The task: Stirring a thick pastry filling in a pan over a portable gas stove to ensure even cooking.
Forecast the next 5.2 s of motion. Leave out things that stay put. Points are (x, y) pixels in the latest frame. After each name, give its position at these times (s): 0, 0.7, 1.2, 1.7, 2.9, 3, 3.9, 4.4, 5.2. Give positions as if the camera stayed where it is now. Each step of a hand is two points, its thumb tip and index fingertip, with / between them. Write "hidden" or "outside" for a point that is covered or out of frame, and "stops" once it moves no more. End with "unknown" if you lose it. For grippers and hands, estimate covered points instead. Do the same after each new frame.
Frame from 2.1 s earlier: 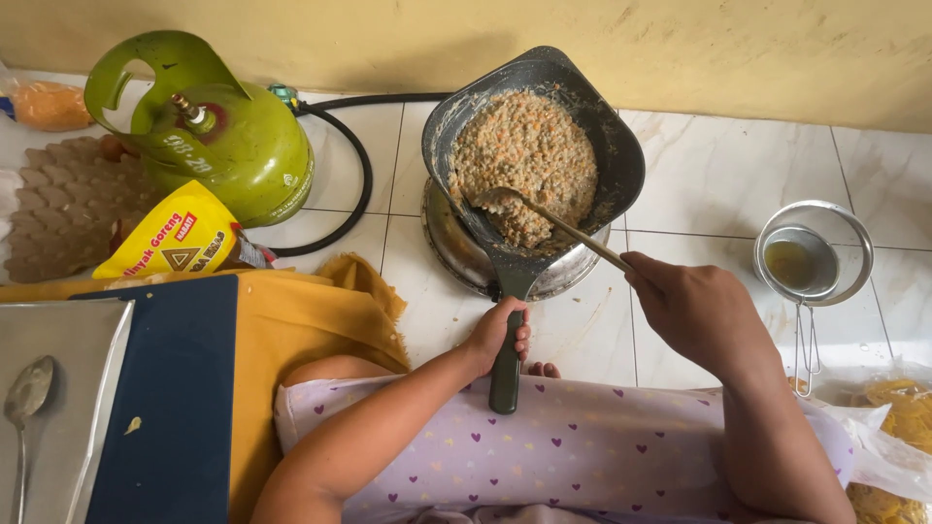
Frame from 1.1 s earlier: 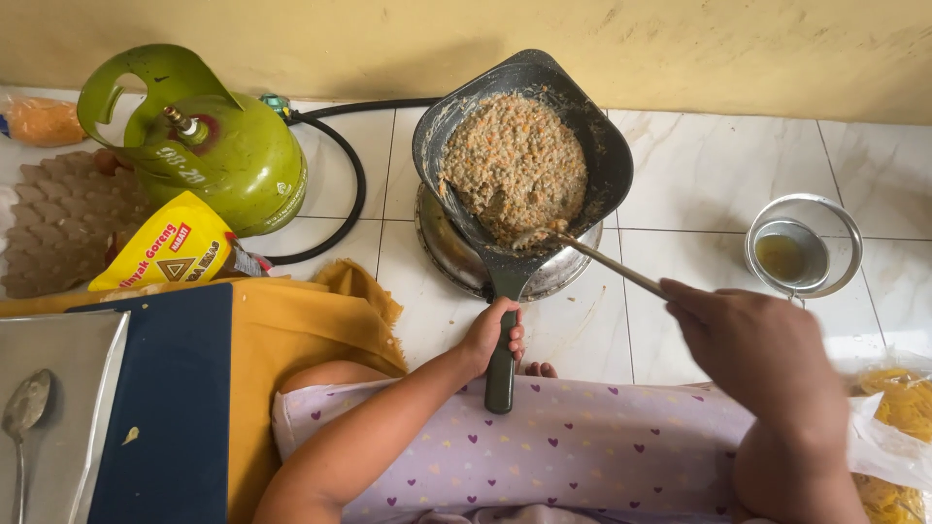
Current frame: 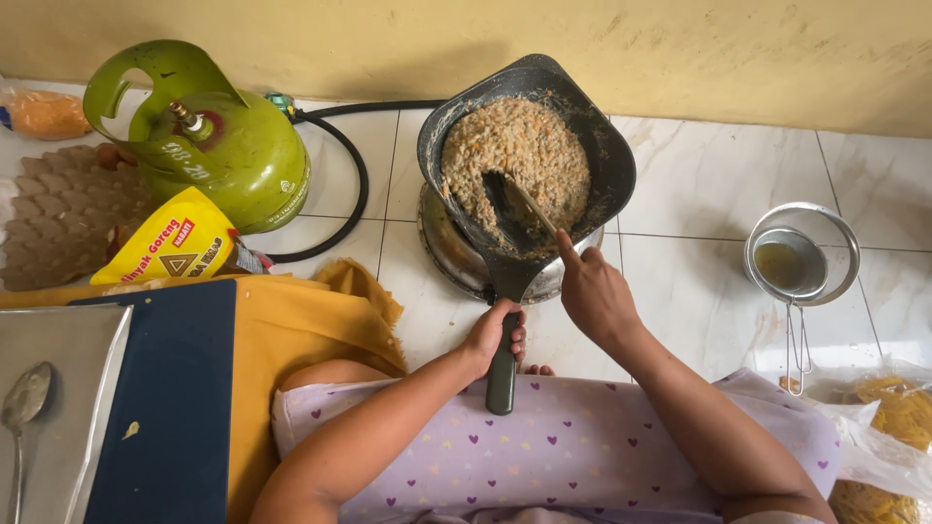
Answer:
long wooden spoon: (537, 215) (557, 238) (638, 216) (583, 174) (644, 267) (649, 267) (571, 204) (626, 221) (541, 233)
right hand: (580, 277)/(563, 231) (618, 289)/(587, 262) (715, 274)/(689, 239) (600, 221)/(601, 210) (726, 335)/(699, 290) (728, 335)/(701, 289) (593, 252)/(595, 227) (689, 268)/(673, 248) (578, 280)/(570, 254)

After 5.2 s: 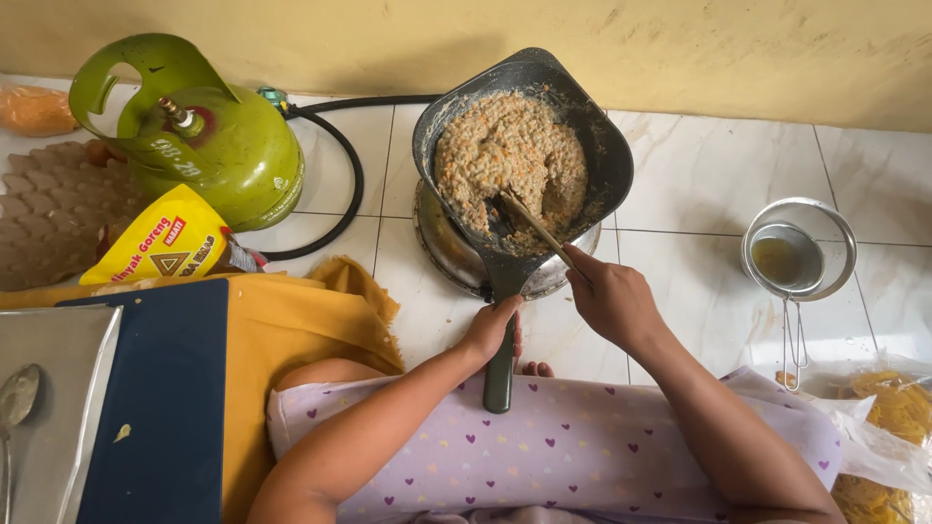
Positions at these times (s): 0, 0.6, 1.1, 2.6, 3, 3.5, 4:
long wooden spoon: (539, 229) (556, 190) (612, 223) (593, 158) (580, 166) (565, 145) (543, 149)
right hand: (576, 276)/(568, 250) (599, 235)/(588, 217) (691, 271)/(673, 248) (616, 222)/(615, 206) (584, 205)/(579, 199) (581, 180)/(582, 169) (555, 196)/(561, 177)

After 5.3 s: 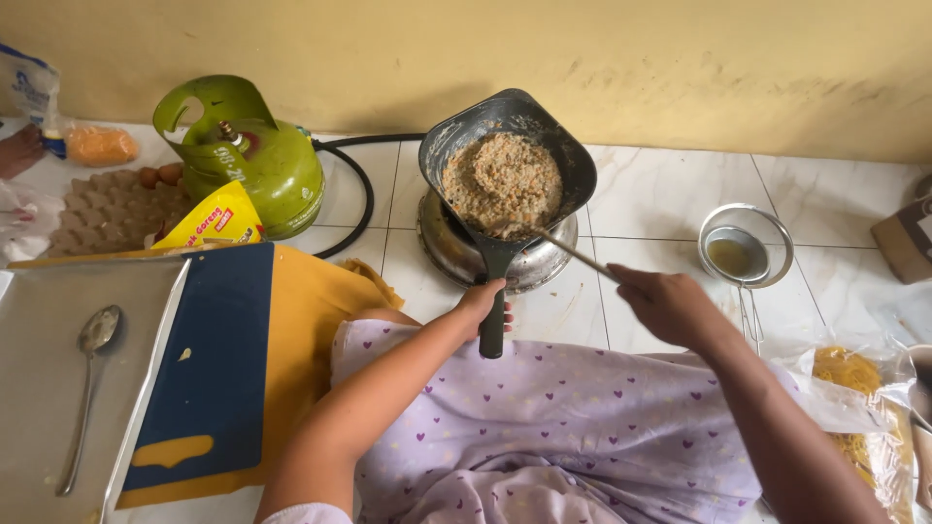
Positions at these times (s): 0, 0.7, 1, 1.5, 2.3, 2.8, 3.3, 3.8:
long wooden spoon: (574, 253) (496, 207) (502, 185) (583, 229) (509, 193) (587, 192) (545, 192) (534, 210)
right hand: (622, 288)/(609, 269) (518, 247)/(515, 232) (531, 222)/(530, 206) (647, 270)/(630, 249) (534, 228)/(537, 216) (620, 247)/(623, 234) (557, 216)/(557, 216) (573, 253)/(563, 235)

